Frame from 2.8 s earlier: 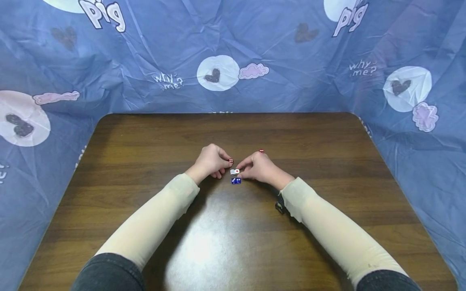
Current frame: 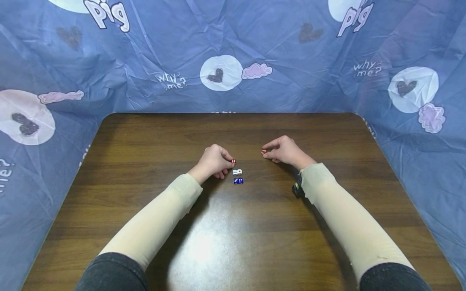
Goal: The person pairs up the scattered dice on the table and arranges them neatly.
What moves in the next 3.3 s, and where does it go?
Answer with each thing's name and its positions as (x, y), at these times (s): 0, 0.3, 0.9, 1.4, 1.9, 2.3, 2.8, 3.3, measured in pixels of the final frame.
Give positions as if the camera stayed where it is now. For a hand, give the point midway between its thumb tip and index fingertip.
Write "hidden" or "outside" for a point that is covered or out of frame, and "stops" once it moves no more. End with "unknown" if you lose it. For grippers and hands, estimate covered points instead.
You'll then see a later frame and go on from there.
red die: (264, 152) (263, 152) (263, 152) (255, 155) (247, 159) (241, 160) (238, 161) (238, 162)
right hand: (259, 153) (259, 153) (259, 154) (251, 157) (243, 162) (238, 163) (235, 163) (234, 163)

